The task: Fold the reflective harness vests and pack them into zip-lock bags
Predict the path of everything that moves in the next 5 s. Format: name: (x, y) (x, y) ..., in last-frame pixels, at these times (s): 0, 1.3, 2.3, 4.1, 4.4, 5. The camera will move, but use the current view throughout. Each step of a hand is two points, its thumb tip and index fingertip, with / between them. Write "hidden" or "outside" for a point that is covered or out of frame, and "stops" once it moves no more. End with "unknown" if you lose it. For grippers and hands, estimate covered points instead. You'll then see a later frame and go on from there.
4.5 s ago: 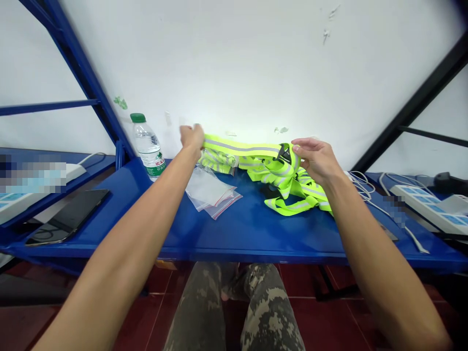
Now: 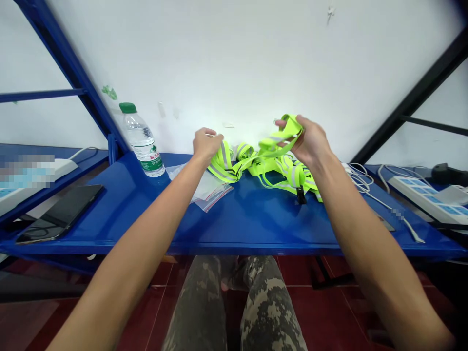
neon yellow reflective harness vest: (256, 159) (259, 153) (267, 135) (257, 162) (244, 163) (263, 161)
left hand: (230, 134)/(221, 135) (249, 81)/(248, 80) (221, 97)/(224, 114) (231, 120)/(230, 115) (241, 101)/(243, 106) (238, 115)/(236, 107)
right hand: (292, 114)/(286, 121) (256, 146)/(259, 132) (332, 7)/(335, 31) (300, 117)/(299, 109) (241, 164)/(238, 138) (271, 149)/(280, 141)

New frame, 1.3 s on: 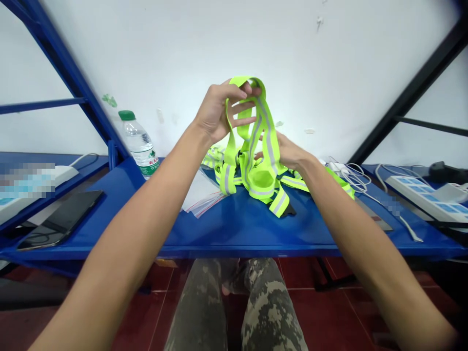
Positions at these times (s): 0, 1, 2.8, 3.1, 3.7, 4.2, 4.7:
neon yellow reflective harness vest: (254, 156) (262, 139) (254, 165) (241, 166) (260, 164) (241, 176) (272, 164)
left hand: (242, 89)/(241, 88) (217, 103)/(221, 119) (227, 125)/(226, 121) (235, 107)/(239, 111) (233, 121)/(231, 113) (246, 126)/(247, 110) (235, 120)/(231, 129)
right hand: (252, 150)/(254, 136) (317, 19)/(322, 40) (294, 120)/(293, 112) (237, 168)/(233, 143) (267, 152)/(276, 144) (238, 179)/(240, 161) (304, 105)/(293, 113)

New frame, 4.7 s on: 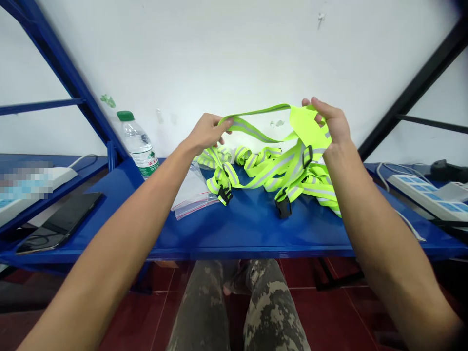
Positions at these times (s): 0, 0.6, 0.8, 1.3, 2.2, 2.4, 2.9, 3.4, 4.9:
neon yellow reflective harness vest: (274, 164) (247, 172) (255, 162) (255, 174) (252, 181) (254, 181) (266, 162) (259, 176) (256, 180)
left hand: (236, 119)/(232, 129) (242, 104)/(239, 119) (227, 101)/(221, 105) unknown
right hand: (307, 104)/(295, 111) (256, 185)/(259, 172) (280, 158)/(280, 151) (290, 123)/(294, 118) (285, 179)/(284, 167) (294, 162)/(297, 152) (336, 100)/(329, 91) (279, 149)/(281, 135) (256, 157)/(258, 159)

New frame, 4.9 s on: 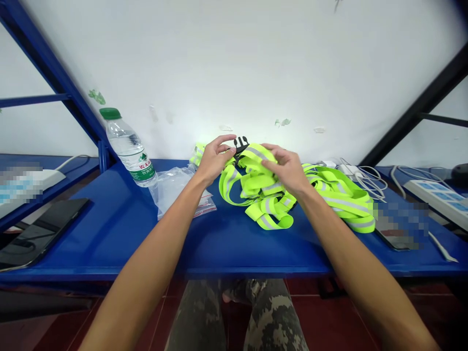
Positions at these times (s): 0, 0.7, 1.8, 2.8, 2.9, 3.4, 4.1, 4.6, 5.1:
neon yellow reflective harness vest: (260, 188) (260, 194) (262, 196) (257, 183) (257, 179) (272, 172) (263, 188) (251, 179) (258, 176)
left hand: (238, 152)/(238, 138) (253, 178)/(251, 149) (256, 176)/(257, 162) unknown
right hand: (260, 162)/(262, 165) (259, 161)/(258, 157) (261, 168)/(268, 162) (249, 152)/(252, 145) (254, 139)/(262, 136) (344, 64)/(359, 60) (263, 154)/(266, 147) (262, 185)/(270, 191) (297, 149)/(297, 145)

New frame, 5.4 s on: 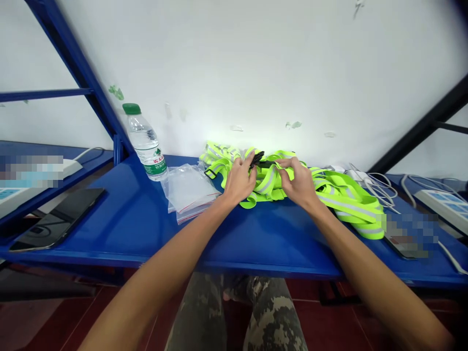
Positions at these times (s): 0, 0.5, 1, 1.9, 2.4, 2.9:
left hand: (255, 167)/(255, 151) (260, 180)/(261, 160) (261, 179)/(263, 163) (264, 170)/(251, 154) (262, 171)/(250, 153) (264, 175)/(252, 151)
right hand: (281, 171)/(281, 170) (273, 185)/(276, 188) (270, 183)/(271, 176) (291, 176)/(286, 178) (286, 175)/(284, 177) (280, 173)/(282, 170)

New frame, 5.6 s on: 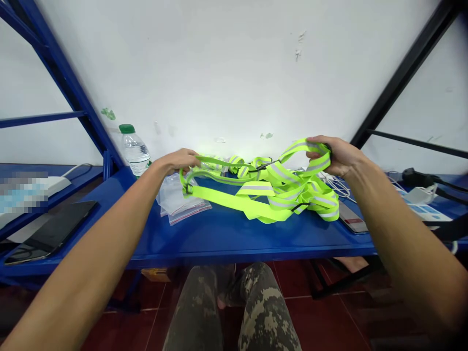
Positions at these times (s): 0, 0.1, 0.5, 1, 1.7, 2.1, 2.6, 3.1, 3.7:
neon yellow reflective harness vest: (267, 188) (267, 191) (271, 209) (260, 181) (255, 161) (254, 162) (248, 166) (250, 178) (255, 175)
left hand: (207, 162)/(205, 163) (216, 177)/(216, 169) (269, 192)/(272, 179) (262, 144)/(262, 145) (244, 112)/(248, 108) (243, 117)/(247, 103) (223, 133)/(222, 128) (235, 152)/(238, 136) (210, 153)/(210, 146)

